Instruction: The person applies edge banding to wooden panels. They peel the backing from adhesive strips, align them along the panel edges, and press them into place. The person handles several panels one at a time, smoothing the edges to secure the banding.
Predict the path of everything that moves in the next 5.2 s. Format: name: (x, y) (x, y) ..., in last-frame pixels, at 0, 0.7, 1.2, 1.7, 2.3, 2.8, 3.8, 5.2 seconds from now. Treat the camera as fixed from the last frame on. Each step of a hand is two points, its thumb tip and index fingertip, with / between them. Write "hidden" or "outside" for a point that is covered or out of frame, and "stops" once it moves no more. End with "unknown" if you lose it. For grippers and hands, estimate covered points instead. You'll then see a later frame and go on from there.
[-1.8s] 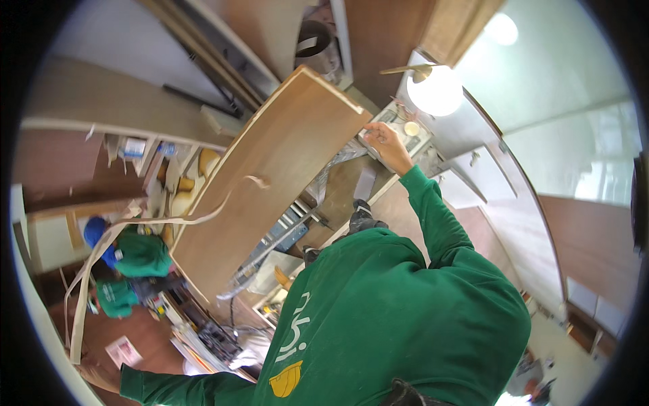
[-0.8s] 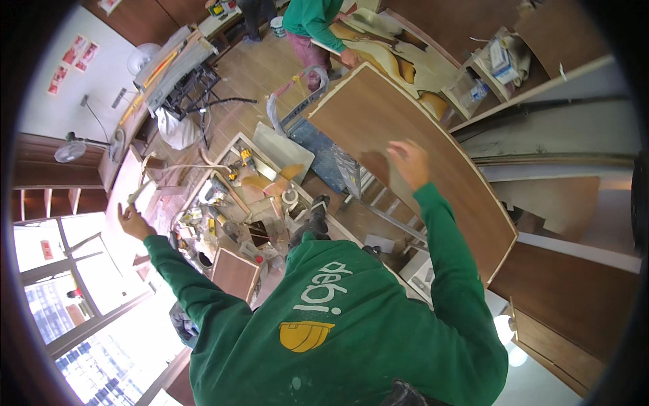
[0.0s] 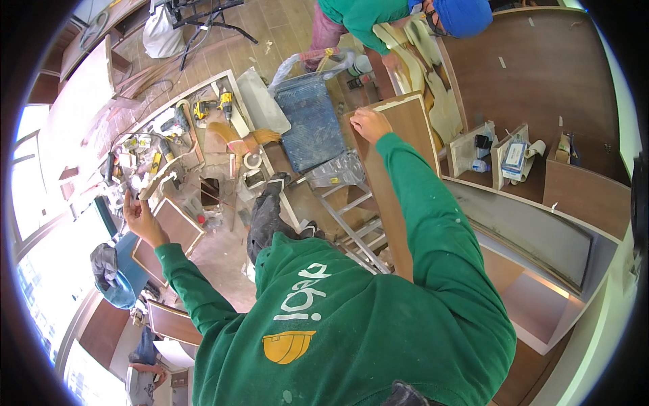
long masking tape strip, gathered into a wad: (162, 175) (174, 175) (177, 174) (179, 174) (178, 173) (179, 169) (179, 174) (179, 177)
left hand: (143, 195)/(129, 189) (152, 186)/(135, 181) (156, 187)/(137, 180) (160, 185)/(141, 177) (159, 184)/(140, 177) (160, 180)/(142, 171) (160, 186)/(142, 178) (162, 188)/(143, 180)

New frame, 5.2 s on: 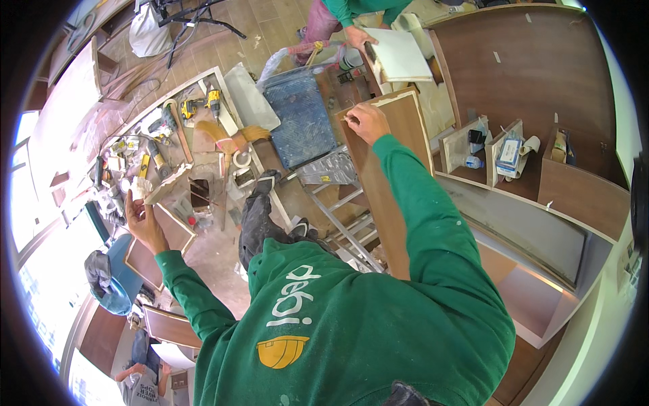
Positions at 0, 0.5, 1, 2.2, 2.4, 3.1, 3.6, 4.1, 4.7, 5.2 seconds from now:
long masking tape strip, gathered into a wad: (166, 184) (167, 182) (168, 181) (169, 182) (163, 192) (156, 221) (157, 224) (159, 214) (174, 196) (178, 199)
left hand: (149, 196)/(130, 189) (149, 193)/(130, 186) (148, 195)/(130, 188) (151, 195)/(133, 188) (148, 207)/(130, 199) (154, 222)/(134, 221) (156, 229)/(136, 227) (156, 227)/(136, 221) (158, 211)/(138, 206) (159, 215)/(138, 210)

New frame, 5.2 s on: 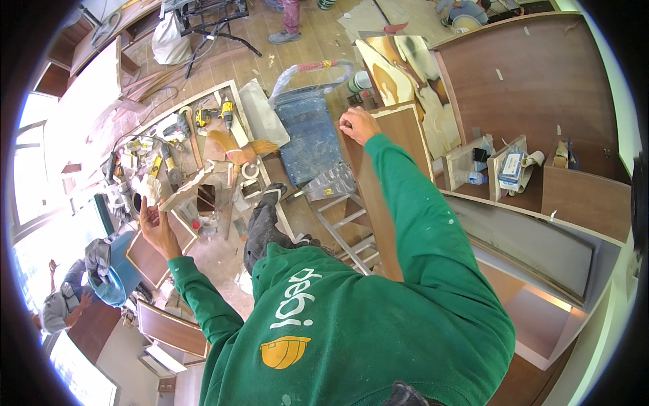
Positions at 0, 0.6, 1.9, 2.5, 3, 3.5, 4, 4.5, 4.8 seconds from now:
long masking tape strip, gathered into a wad: (182, 190) (174, 189) (185, 150) (177, 136) (175, 130) (232, 85) (429, 200) (373, 169) (277, 135)
short masking tape strip: (387, 111) (384, 112) (429, 131) (424, 147) (428, 155) (440, 214) (522, 232) hidden hidden
left hand: (163, 202)/(144, 195) (158, 200)/(140, 194) (163, 155)/(150, 141) (159, 137)/(146, 122) (154, 130)/(142, 112) (214, 76)/(207, 46) (406, 204)/(438, 178) (351, 184)/(362, 167) (244, 136)/(250, 120)
right hand: (343, 128)/(346, 126) (349, 125)/(354, 124) (455, 154)/(451, 156) (432, 181)/(428, 178) (433, 198)/(429, 194) (451, 238)/(449, 234) (445, 229)/(447, 222) (407, 179)/(406, 167) (417, 120)/(421, 120)

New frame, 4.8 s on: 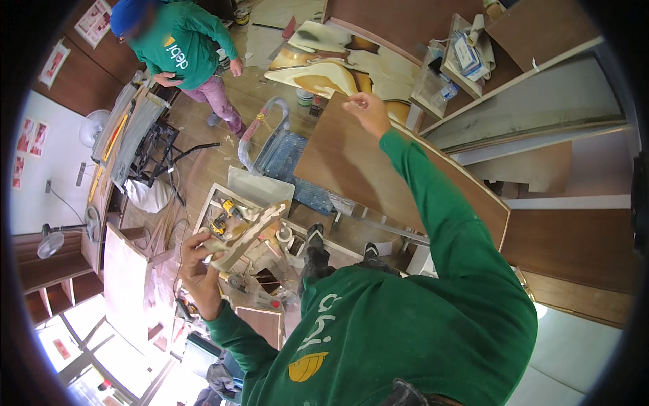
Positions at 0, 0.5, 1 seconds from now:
long masking tape strip, gathered into a wad: (241, 240) (226, 271) (237, 250)
long masking tape strip: (436, 149) (423, 135) (427, 123)
left hand: (224, 259)/(217, 248) (216, 285)/(202, 269) (223, 260)/(209, 242)
right hand: (342, 109)/(348, 103) (351, 104)/(362, 100) (438, 120)/(441, 117)

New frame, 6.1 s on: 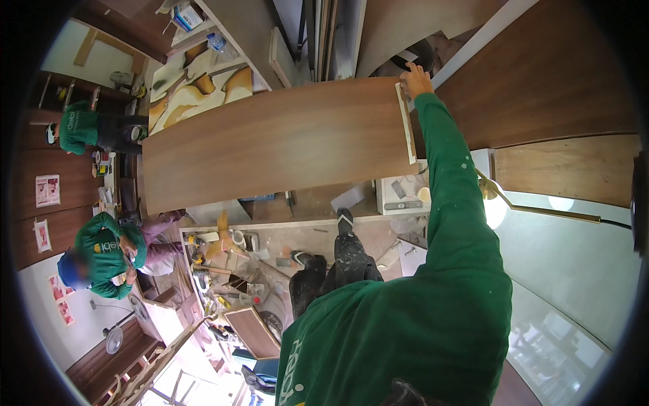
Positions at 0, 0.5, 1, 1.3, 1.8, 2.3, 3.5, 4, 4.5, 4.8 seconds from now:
long masking tape strip, gathered into a wad: hidden hidden (130, 336) (136, 316) (144, 314) (165, 307) (235, 389) outside (282, 405) (267, 384)
short masking tape strip: (406, 123) (406, 123) (409, 131) (430, 145) (429, 164) (241, 213) hidden hidden hidden hidden
right hand: (403, 84)/(402, 77) (401, 86)/(399, 82) (428, 113)/(429, 111) (447, 140)/(447, 139) (449, 152)/(451, 149) (261, 237)/(263, 225) (226, 285)/(228, 285) (289, 358)/(290, 353) (228, 382)/(240, 384) (267, 387)/(251, 392)

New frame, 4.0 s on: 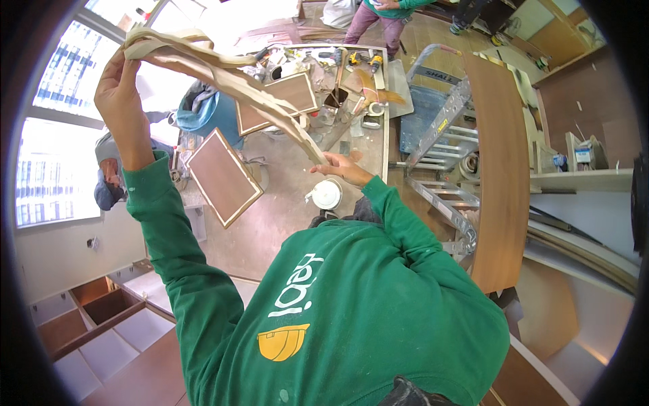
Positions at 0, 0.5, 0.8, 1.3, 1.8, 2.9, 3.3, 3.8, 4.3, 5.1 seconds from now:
long masking tape strip, gathered into a wad: (225, 76) (245, 139) (273, 122) (274, 143) (282, 163) (245, 172) (271, 148) (273, 165) (279, 164) (283, 190)
left hand: (133, 56)/(134, 49) (185, 133)/(180, 127) (262, 133)/(257, 130) (266, 154)/(264, 148) (282, 182)/(273, 172) (237, 170)/(242, 162) (234, 166)/(267, 144) (255, 166)/(268, 156) (232, 175)/(270, 143) (247, 186)/(267, 169)
right hand: (321, 164)/(311, 162) (318, 73)/(292, 85) (285, 124)/(265, 95) (287, 146)/(271, 127) (290, 153)/(279, 149) (279, 190)/(254, 152) (264, 158)/(261, 143) (264, 170)/(257, 140) (274, 174)/(263, 165) (265, 200)/(241, 165)

